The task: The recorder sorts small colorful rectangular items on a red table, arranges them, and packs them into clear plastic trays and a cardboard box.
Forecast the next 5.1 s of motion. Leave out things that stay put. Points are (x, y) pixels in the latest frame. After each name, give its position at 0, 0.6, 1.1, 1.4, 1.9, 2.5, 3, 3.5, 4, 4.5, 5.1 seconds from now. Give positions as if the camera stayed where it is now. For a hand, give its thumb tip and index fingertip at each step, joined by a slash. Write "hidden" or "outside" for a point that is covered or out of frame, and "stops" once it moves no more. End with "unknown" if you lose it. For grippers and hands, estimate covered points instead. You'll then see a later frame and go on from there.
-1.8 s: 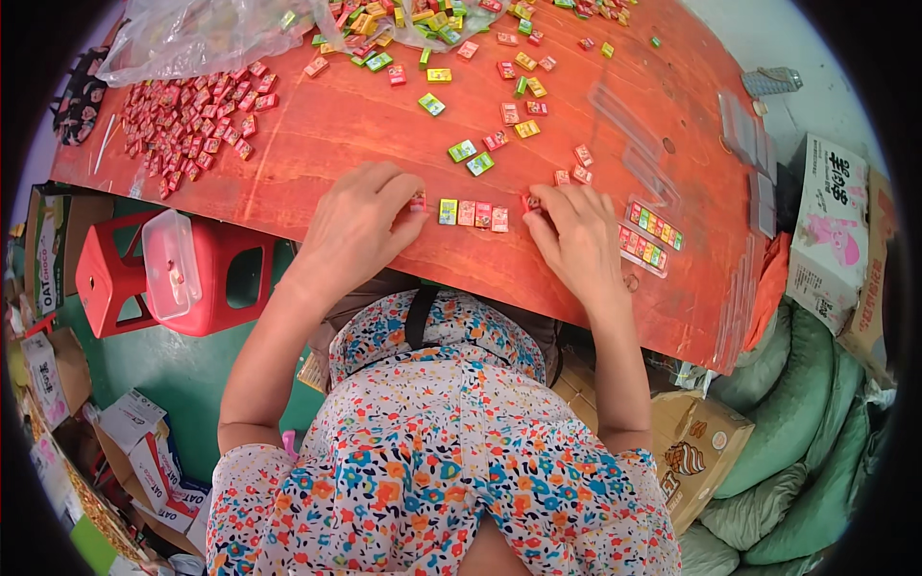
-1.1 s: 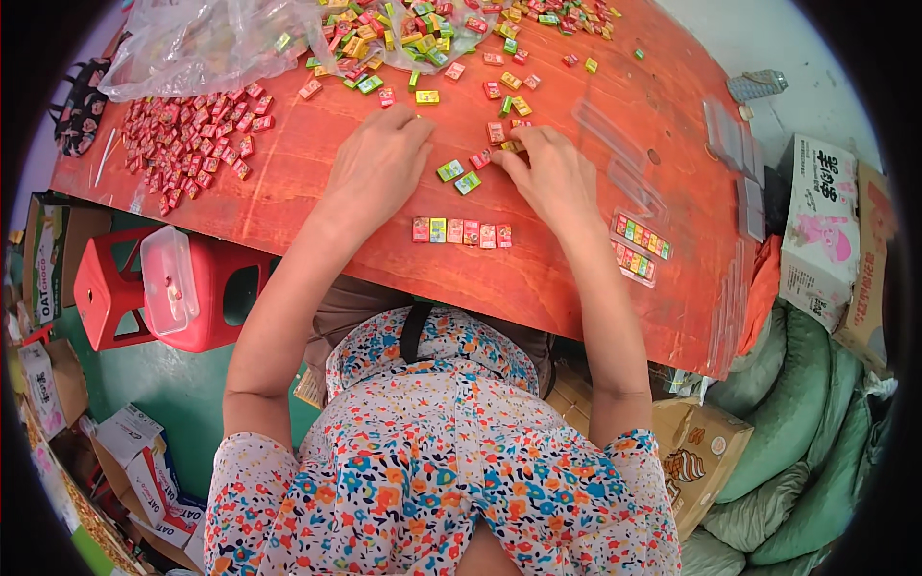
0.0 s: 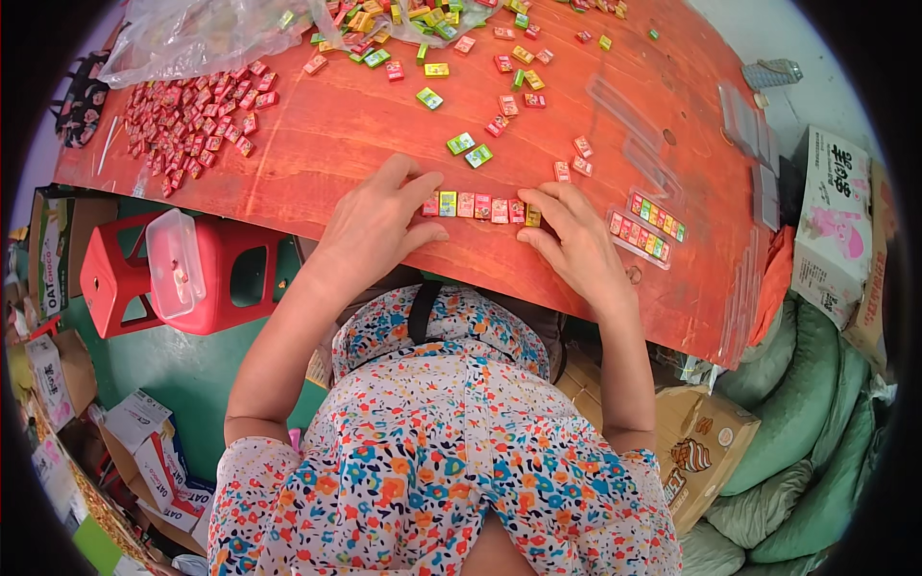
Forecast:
row of small pink, green and yellow boxes: (481, 207) (543, 216) (652, 174) (649, 168) (649, 166) (655, 171) (652, 171) (659, 172) stops
small green box: (478, 156) (478, 156) (478, 156) (478, 156) (478, 156) (478, 156) (478, 156) (478, 156) (475, 162) (483, 187) (483, 187)
left hand: (435, 230)/(432, 180) (517, 222)/(520, 193) (641, 169)/(643, 153) (631, 164)/(635, 149) (631, 164)/(636, 147) (627, 169)/(638, 149) (600, 160)/(614, 140) (600, 171)/(618, 150) (467, 179)/(444, 111) (422, 169)/(442, 141) (464, 159)/(461, 135)
right hand: (523, 236)/(528, 194) (554, 236)/(562, 207) (655, 187)/(660, 170) (658, 185)/(662, 170) (652, 179)/(658, 167) (675, 180)/(676, 169) (675, 194)/(679, 187) (678, 192)/(683, 177) (502, 142)/(494, 106) (516, 178)/(499, 154) (509, 166)/(510, 142)

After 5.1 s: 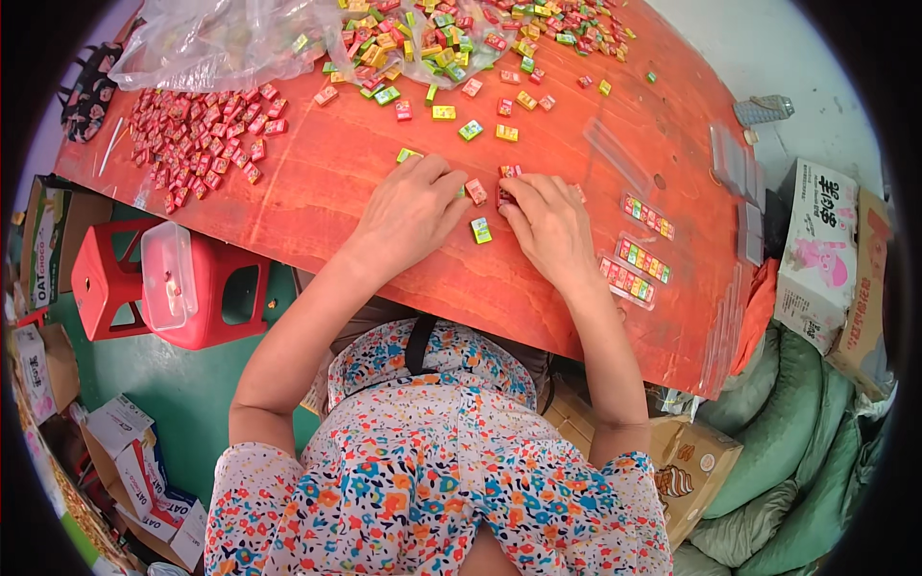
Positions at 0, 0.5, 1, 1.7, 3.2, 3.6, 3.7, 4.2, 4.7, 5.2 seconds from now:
row of small green, pink and yellow boxes: hidden hidden hidden (476, 187) (467, 188) (467, 188) (467, 188) (467, 186) (469, 184) (509, 185)
left hand: (462, 201)/(460, 177) (473, 196)/(472, 181) (473, 204)/(471, 181) (461, 199)/(456, 175) (436, 113)/(439, 104) (403, 135)/(409, 122) (402, 146)/(406, 133) (409, 217)/(413, 186) (428, 213)/(429, 172) (501, 196)/(501, 170)
right hand: (505, 209)/(507, 185) (508, 205)/(508, 181) (532, 184)/(523, 162) (496, 184)/(491, 163) (508, 123)/(507, 103) (523, 158)/(514, 144) (527, 180)/(516, 164) (511, 204)/(507, 169) (502, 204)/(498, 167) (543, 202)/(544, 174)

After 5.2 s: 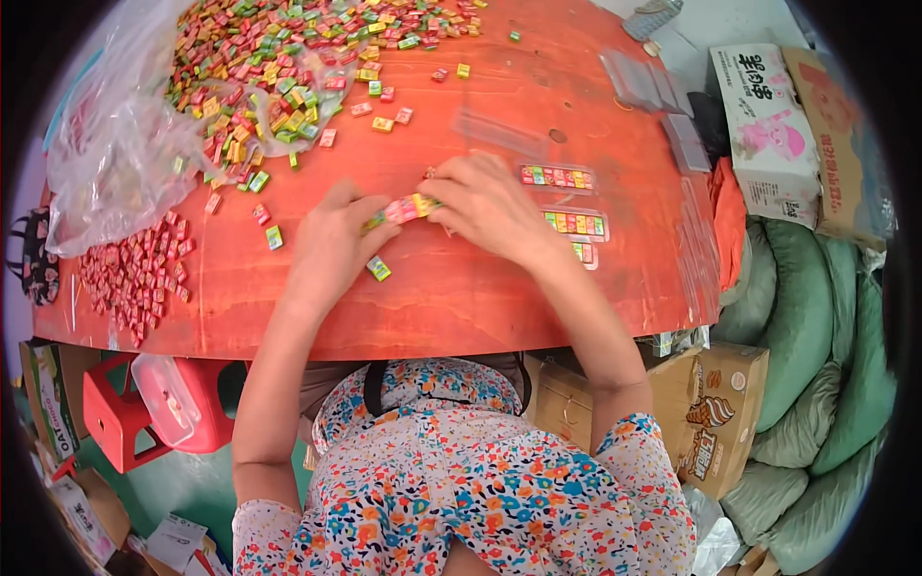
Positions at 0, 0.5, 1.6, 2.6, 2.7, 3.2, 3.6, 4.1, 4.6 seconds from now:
clear tray filled with colorful boxes: (583, 253) (583, 253) (583, 253) (583, 253) (583, 253) (583, 253) (583, 253) (576, 270) (671, 366)
clear tray filled with colorful boxes: (575, 223) (575, 223) (575, 223) (575, 223) (575, 223) (562, 224) (568, 240) (559, 260) (661, 360)
clear plastic tray: (556, 177) (556, 177) (556, 177) (555, 175) (570, 186) (563, 220) (569, 238) (560, 257) (662, 358)
clear plastic tray: (500, 135) (500, 135) (495, 129) (544, 168) (559, 179) (556, 214) (560, 232) (544, 249) (655, 352)
row of small green, pink and yellow boxes: (402, 210) (494, 135) (491, 128) (535, 167) (549, 178) (549, 213) (549, 232) (524, 244) (642, 346)
left hand: (392, 226)/(385, 202) (477, 136)/(479, 118) (461, 116)/(445, 104) (517, 163)/(501, 146) (524, 171)/(508, 153) (529, 209)/(507, 184) (529, 228)/(509, 207) (509, 235)/(492, 225) (632, 340)/(645, 304)
right hand: (437, 213)/(425, 187) (514, 148)/(515, 126) (530, 134)/(542, 118) (577, 175)/(586, 159) (588, 183)/(595, 166) (584, 217)/(597, 200) (587, 236)/(592, 217) (571, 254)/(564, 250) (679, 370)/(674, 352)

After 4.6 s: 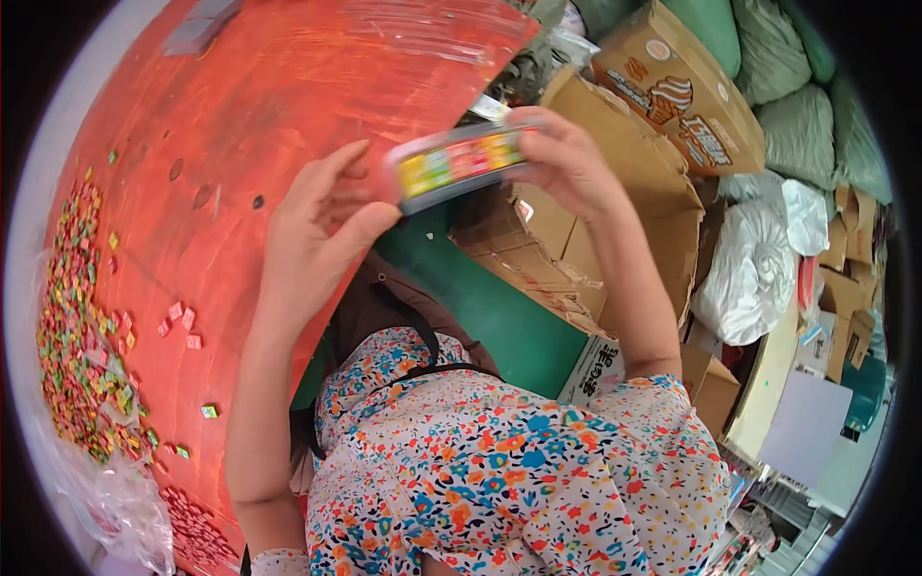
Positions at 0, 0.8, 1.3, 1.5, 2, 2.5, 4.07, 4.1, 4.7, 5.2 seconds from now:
clear tray filled with colorful boxes: (461, 173) (526, 198) (510, 199) (522, 205) hidden hidden hidden hidden hidden hidden
clear tray filled with colorful boxes: (460, 168) (526, 196) (509, 198) (521, 203) hidden hidden hidden hidden hidden hidden
clear plastic tray: (460, 164) (525, 195) (509, 198) (521, 204) hidden hidden hidden hidden hidden hidden
clear plastic tray: (458, 160) (526, 192) (509, 194) (521, 201) hidden hidden hidden hidden hidden hidden
row of small green, pink and yellow boxes: (458, 160) (524, 191) (509, 194) (521, 201) hidden hidden hidden hidden hidden hidden
empty clear plastic tray: hidden (445, 50) (445, 50) (445, 50) (445, 50) (411, 50) (258, 174) stops
empty clear plastic tray: hidden hidden hidden hidden hidden hidden outside outside (182, 66) (180, 72)
left hand: (383, 210)/(363, 153) (401, 237)/(410, 174) (401, 242)/(406, 179) (411, 246)/(415, 185) (419, 238)/(415, 182) (425, 237)/(423, 182) (438, 227)/(434, 173) stops
right hand: (521, 136)/(503, 119) (538, 192)/(540, 194) (517, 202)/(516, 201) (522, 204)/(520, 196) (570, 113)/(569, 108) (431, 73)/(429, 58) outside outside (302, 23)/(314, 11) outside

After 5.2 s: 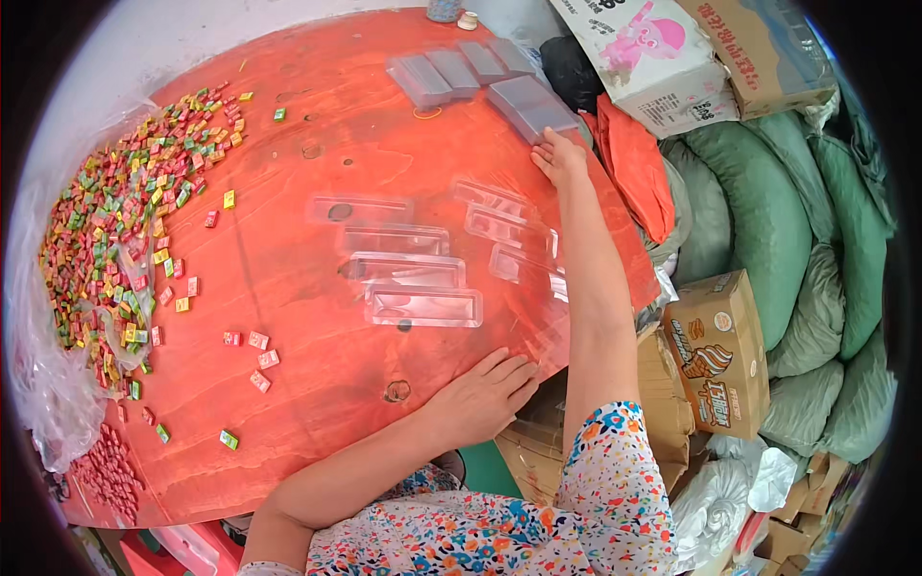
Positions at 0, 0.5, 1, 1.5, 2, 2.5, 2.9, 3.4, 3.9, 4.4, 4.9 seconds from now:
stack of clear plastic trays: (542, 117) (542, 115) (558, 128) (472, 281) (410, 305) (372, 303) (368, 307) (449, 241) (575, 134) (537, 150) (537, 150)
left hand: (508, 416)/(534, 378) (510, 414)/(534, 377) (511, 412)/(536, 377) (444, 306)/(444, 233) (443, 329)/(403, 249) (402, 314)/(351, 248) (386, 322)/(349, 256) (448, 325)/(387, 232) (414, 476)/(405, 443) (287, 428)/(215, 395) (286, 418)/(239, 381)
right hand: (541, 120)/(538, 133) (528, 108)/(539, 128) (557, 123)/(552, 134) (538, 291)/(479, 281) (450, 347)/(458, 324) (517, 224)/(517, 228) (497, 183)/(506, 176) (482, 273)/(460, 237) (562, 147)/(594, 128) (292, 349)/(261, 296) (256, 329)/(232, 319)

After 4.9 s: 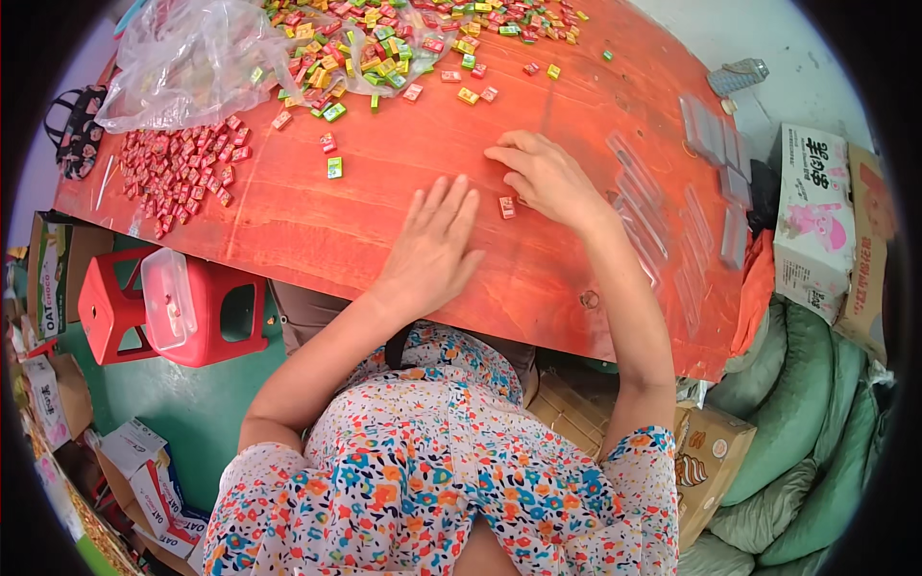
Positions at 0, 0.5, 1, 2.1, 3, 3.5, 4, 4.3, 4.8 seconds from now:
left hand: (471, 252)/(469, 191) (506, 221)/(505, 195) (485, 236)/(475, 215) (341, 81)/(328, 73) (332, 77)/(324, 77) (362, 112)/(354, 107) (447, 180)/(434, 163) (431, 200)/(426, 187) (458, 227)/(440, 204)
right hand: (509, 170)/(494, 145) (544, 192)/(535, 164) (534, 217)/(521, 191) (380, 22)/(383, 14) (407, 82)/(404, 71) (500, 135)/(486, 103) (501, 166)/(494, 149) (539, 195)/(536, 170) (553, 220)/(552, 194)

